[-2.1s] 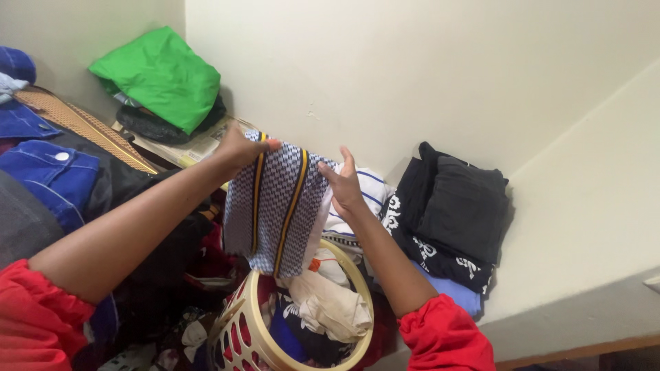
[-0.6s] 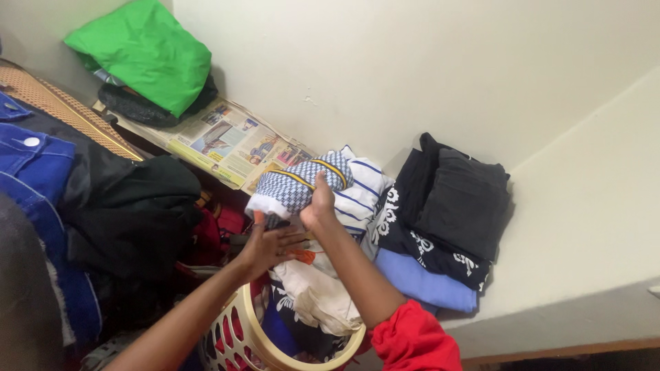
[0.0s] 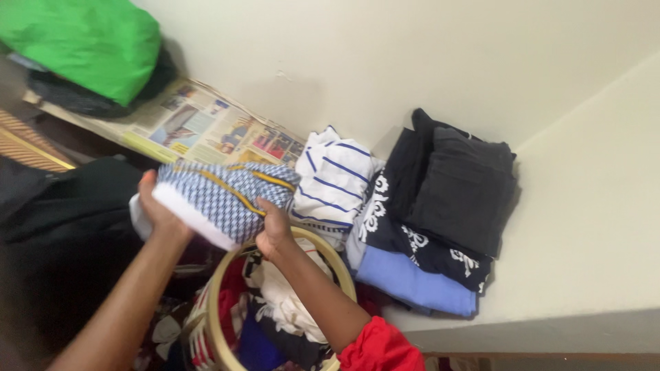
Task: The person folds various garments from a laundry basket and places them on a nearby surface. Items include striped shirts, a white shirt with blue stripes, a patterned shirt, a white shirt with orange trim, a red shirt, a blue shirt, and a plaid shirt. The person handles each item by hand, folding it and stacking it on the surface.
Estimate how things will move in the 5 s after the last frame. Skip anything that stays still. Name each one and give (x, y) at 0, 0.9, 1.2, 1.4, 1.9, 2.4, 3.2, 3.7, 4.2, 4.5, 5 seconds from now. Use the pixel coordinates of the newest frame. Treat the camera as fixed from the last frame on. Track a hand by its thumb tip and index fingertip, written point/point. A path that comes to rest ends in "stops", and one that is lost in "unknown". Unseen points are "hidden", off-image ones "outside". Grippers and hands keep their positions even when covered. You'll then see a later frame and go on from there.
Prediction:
blue patterned shirt with yellow stripes: (222, 199) (356, 174) (354, 182) (352, 181) (346, 176) (348, 186) stops
white shirt with orange trim: (296, 261) (296, 261) (296, 261) (296, 261) (296, 261) (296, 261) (278, 308) (307, 280) (316, 275) (288, 274) (294, 192)
left hand: (148, 174)/(186, 165) (327, 195)/(326, 176) (328, 206)/(326, 189) (332, 206)/(323, 186) (334, 221)/(324, 194) (273, 217)/(266, 202) (237, 302)/(237, 278) (225, 299)/(228, 282) (281, 237)/(284, 226) (324, 239)/(326, 234) (313, 32)/(327, 30)
right hand: (261, 200)/(255, 193) (310, 202)/(313, 196) (358, 195)/(373, 196) (354, 189)/(372, 187) (331, 174)/(354, 168) (331, 213)/(331, 208) (301, 269)/(324, 261) (333, 246)/(341, 235) (372, 256)/(377, 247) (332, 267)/(358, 225) (334, 181)/(344, 158)

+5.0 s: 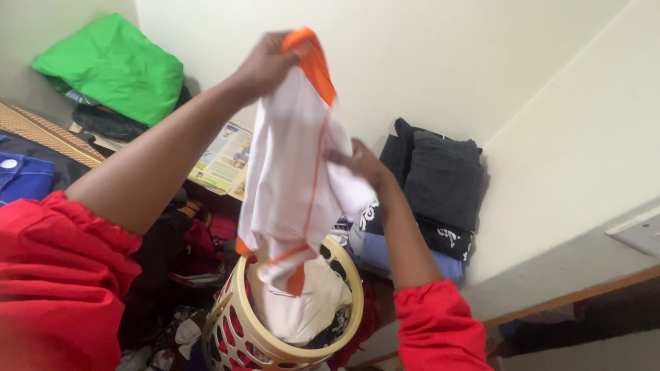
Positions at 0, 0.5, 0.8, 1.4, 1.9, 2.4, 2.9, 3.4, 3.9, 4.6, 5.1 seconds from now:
white shirt with orange trim: (297, 170) (284, 119) (274, 152) (260, 147) (274, 187) (241, 154) (260, 159) (260, 169) (252, 154) (278, 163) (271, 148)
left hand: (306, 52)/(315, 52) outside (303, 74)/(284, 22) (252, 45)/(247, 46) (265, 146)/(265, 124) (226, 63)/(230, 58) (191, 112)/(190, 96) (173, 98)/(166, 93) (197, 62)/(210, 73) (252, 98)/(268, 113) (297, 79)/(291, 79)
right hand: (326, 156)/(333, 144) (342, 25)/(343, 23) (309, 47)/(310, 23) (297, 163)/(292, 158) (275, 125)/(264, 124) (304, 158)/(296, 161) (352, 78)/(354, 85) (365, 98)/(360, 108) (325, 86)/(310, 92) (298, 82)/(281, 82) (301, 132)/(303, 109)

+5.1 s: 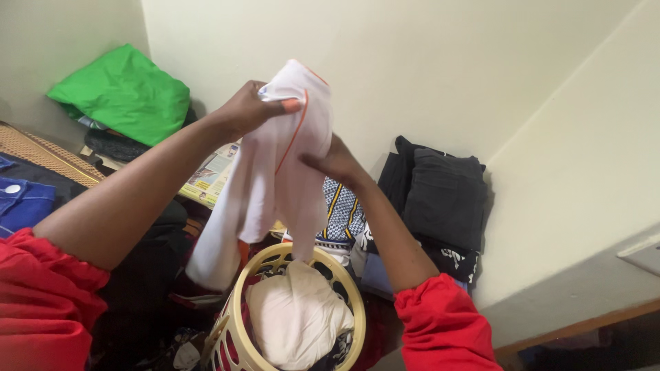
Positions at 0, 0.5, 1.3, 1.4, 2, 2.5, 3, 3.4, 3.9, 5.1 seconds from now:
white shirt with orange trim: (273, 170) (273, 162) (251, 191) (244, 197) (267, 181) (252, 201) (250, 219) (253, 231) (257, 247) (244, 216)
left hand: (298, 104)/(293, 104) (264, 88)/(238, 96) (277, 112)/(257, 85) (251, 131)/(238, 125) (236, 125)/(242, 131) (254, 130)/(247, 121) (267, 140)/(258, 152) (286, 154)/(277, 170) (238, 154)/(237, 176) (216, 200)/(223, 196)
right hand: (303, 155)/(306, 132) (338, 121)/(336, 129) (295, 139)/(279, 135) (301, 134)/(283, 132) (320, 134)/(295, 137) (306, 161)/(315, 159) (284, 207)/(299, 198) (272, 223)/(274, 197) (297, 202)/(285, 206) (285, 215)/(280, 213)

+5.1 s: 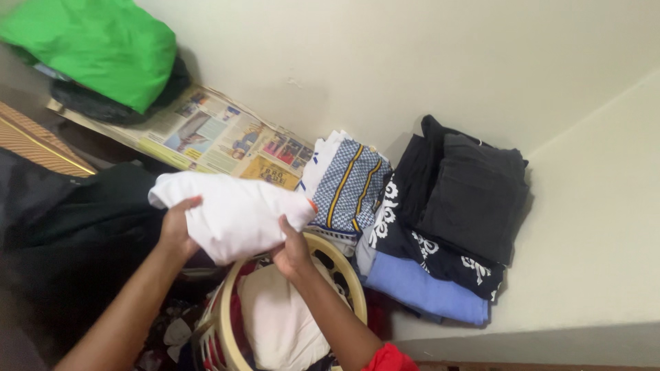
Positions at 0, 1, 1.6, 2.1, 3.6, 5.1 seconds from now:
white shirt with orange trim: (235, 214) (345, 181) stops
left hand: (201, 196)/(211, 189) (341, 221)/(342, 200) (343, 225)/(344, 207) (344, 226)/(346, 209) (333, 245)/(342, 218) (328, 252)/(332, 218)
right hand: (284, 215)/(279, 208) (328, 232)/(329, 230) (349, 163)/(344, 171) (376, 156)/(383, 155) (319, 178)/(350, 170) (334, 218)/(368, 218)

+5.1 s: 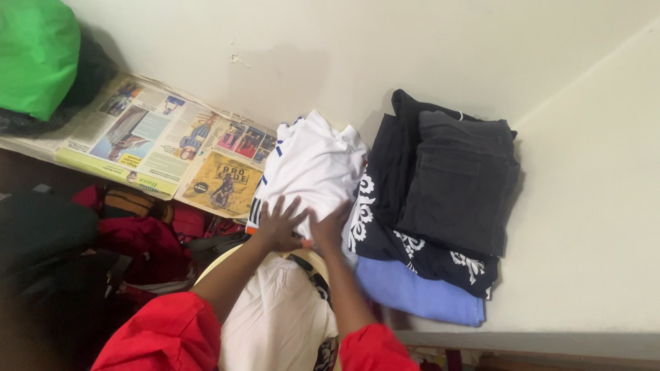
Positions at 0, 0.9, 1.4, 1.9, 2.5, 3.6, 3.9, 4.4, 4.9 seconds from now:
cream garment: (276, 314) (276, 314) (276, 314) (274, 313) (286, 309) (273, 337) (282, 333) (293, 348) outside
red shirt: hidden hidden hidden hidden hidden hidden (226, 280) (231, 299) (237, 309)
left hand: (308, 248)/(308, 208) (274, 284)/(264, 249) (268, 316)/(265, 291) (246, 264)/(250, 259) (236, 291)/(239, 284) (250, 340)/(245, 325) (256, 353)/(254, 349) outside/(274, 344) (262, 367)/(273, 355)
right hand: (312, 208)/(349, 202) (301, 164)/(333, 148) (287, 169)/(310, 148) (295, 279)/(308, 258) (238, 364)/(258, 314) (248, 327)/(252, 299) (242, 307)/(237, 290) (247, 303)/(244, 266) (265, 315)/(260, 304)

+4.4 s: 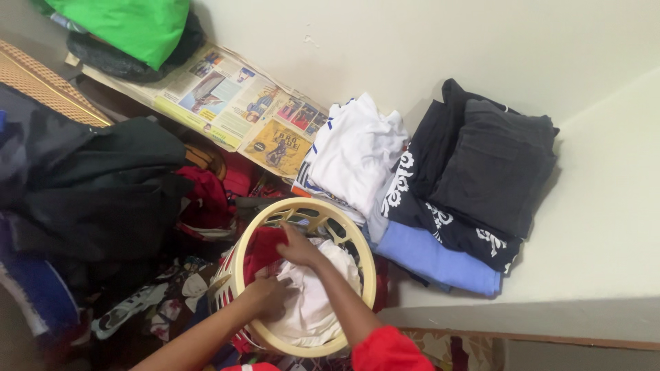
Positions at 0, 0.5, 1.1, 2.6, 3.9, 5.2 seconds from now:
cream garment: (315, 294) (312, 309) (306, 321) stops
red shirt: (264, 250) (275, 250) (320, 235) (332, 209) (314, 118) (352, 131)
left hand: (278, 308)/(297, 290) (292, 295)/(301, 290) (261, 241)/(269, 242) (296, 162)/(311, 170) outside (290, 170)/(308, 162)
right hand: (278, 255)/(279, 224) (298, 258)/(294, 249) (324, 294)/(328, 263) (396, 111)/(386, 111) (452, 76)/(502, 22) outside

